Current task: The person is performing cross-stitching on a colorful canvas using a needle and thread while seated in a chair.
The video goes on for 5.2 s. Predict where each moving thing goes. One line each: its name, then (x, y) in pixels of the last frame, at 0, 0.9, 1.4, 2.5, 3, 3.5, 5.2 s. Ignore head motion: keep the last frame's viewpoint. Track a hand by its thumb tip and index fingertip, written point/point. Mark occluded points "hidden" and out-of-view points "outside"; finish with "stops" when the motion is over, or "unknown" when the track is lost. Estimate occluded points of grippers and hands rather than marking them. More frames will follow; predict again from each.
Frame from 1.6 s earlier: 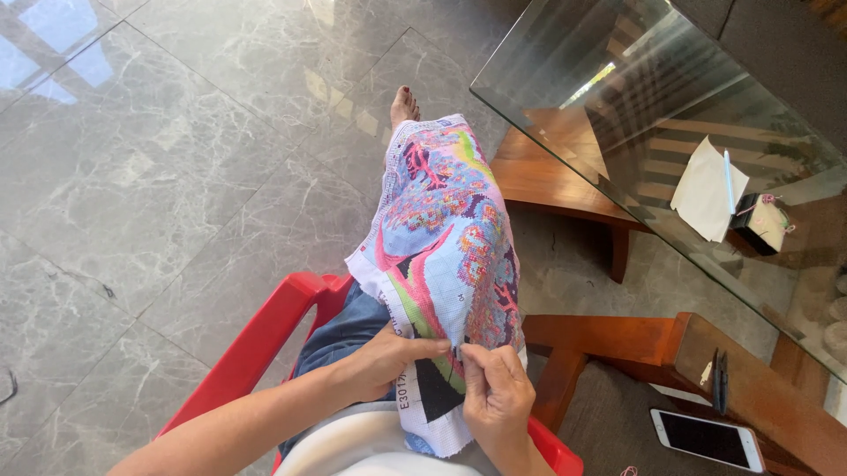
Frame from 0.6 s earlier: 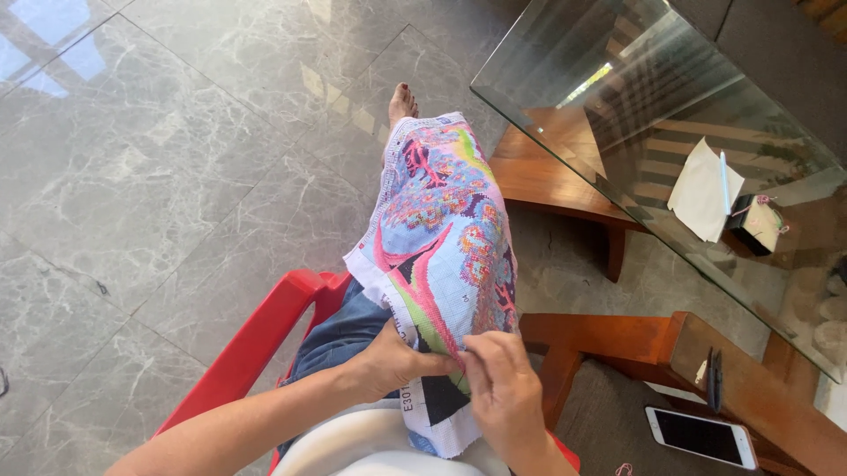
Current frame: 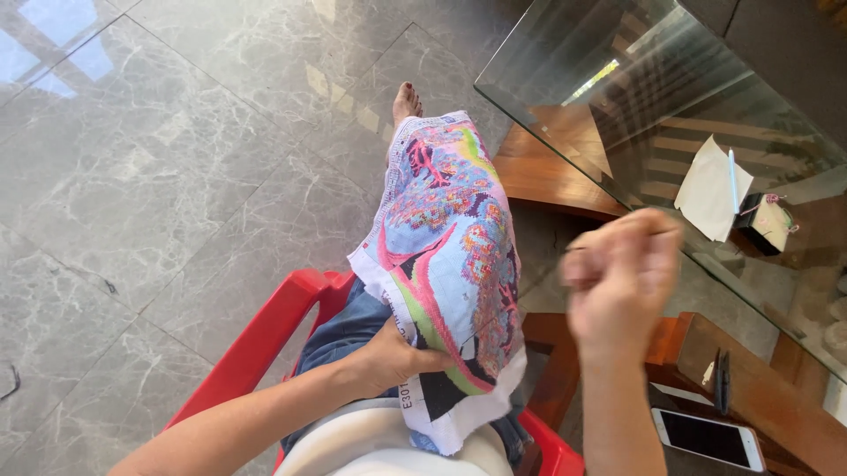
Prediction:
sewing needle with dark thread: (566, 255) (466, 338) (463, 339) (461, 341) (460, 345) (463, 343) (511, 463)
left hand: (454, 363)/(462, 322) (454, 345)/(458, 317) (454, 343)/(460, 313) (454, 342)/(462, 317) (453, 347)/(458, 320) (457, 345)/(464, 316) (464, 371)/(463, 319)
right hand: (621, 227)/(617, 235) (480, 358)/(474, 341) (472, 354)/(471, 337) (474, 349)/(470, 339) (470, 354)/(467, 342) (473, 351)/(471, 342) (517, 468)/(531, 465)

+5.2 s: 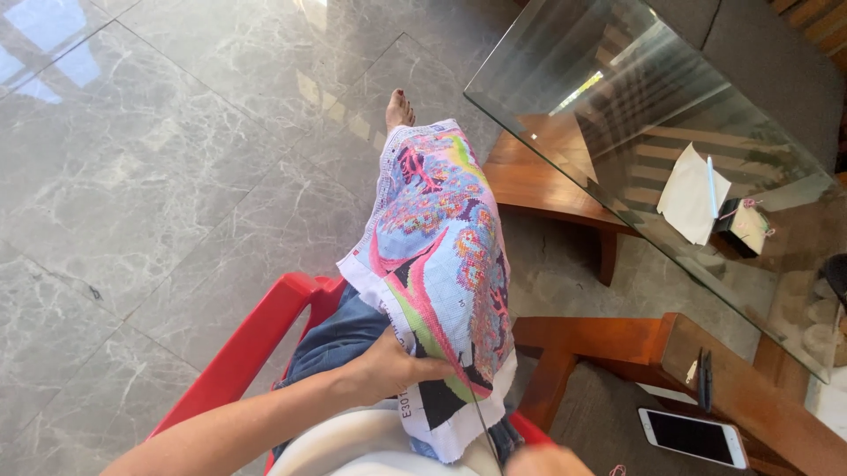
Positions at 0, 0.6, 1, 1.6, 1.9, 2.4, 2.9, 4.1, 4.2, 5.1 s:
sewing needle with dark thread: (503, 464) (466, 360) (462, 359) (463, 356) (458, 354) (458, 355) (468, 359) (534, 278) (508, 303) (461, 350)
left hand: (455, 369)/(454, 319) (452, 371)/(455, 327) (450, 370)/(452, 327) (454, 357)/(457, 332) (450, 351)/(454, 323) (451, 353)/(455, 322) (459, 374)/(460, 334) (452, 366)/(454, 324) (454, 357)/(447, 315) (453, 355)/(454, 321)
right hand: (509, 469)/(523, 466) (476, 370)/(474, 355) (472, 367)/(469, 354) (472, 363)/(469, 355) (468, 363)/(462, 353) (462, 362)/(464, 358) (471, 368)/(475, 353) (588, 267)/(585, 266) (543, 298)/(538, 293) (471, 362)/(467, 344)

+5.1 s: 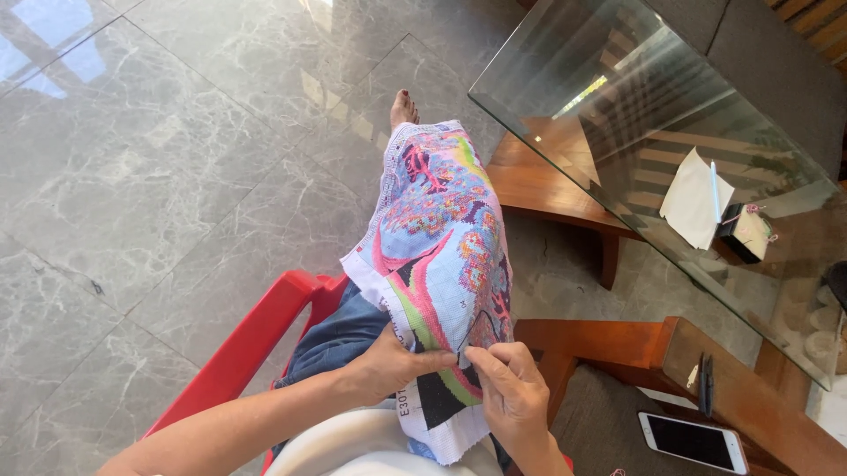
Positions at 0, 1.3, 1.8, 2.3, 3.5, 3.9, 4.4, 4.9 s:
sewing needle with dark thread: (464, 352) (471, 353) (469, 364) (473, 424) (466, 355) (464, 356) (464, 354) (459, 348)
left hand: (457, 356)/(457, 323) (460, 359)/(465, 328) (464, 377)/(465, 332) (462, 378)/(463, 332) (458, 361)/(454, 322) (459, 361)/(453, 320) (459, 355)/(457, 327) (452, 349)/(462, 331)
right hand: (475, 364)/(471, 346) (474, 360)/(477, 350) (469, 374)/(474, 356) (461, 410)/(464, 425) (473, 367)/(473, 350) (476, 362)/(471, 353) (473, 361)/(471, 352) (467, 355)/(465, 353)

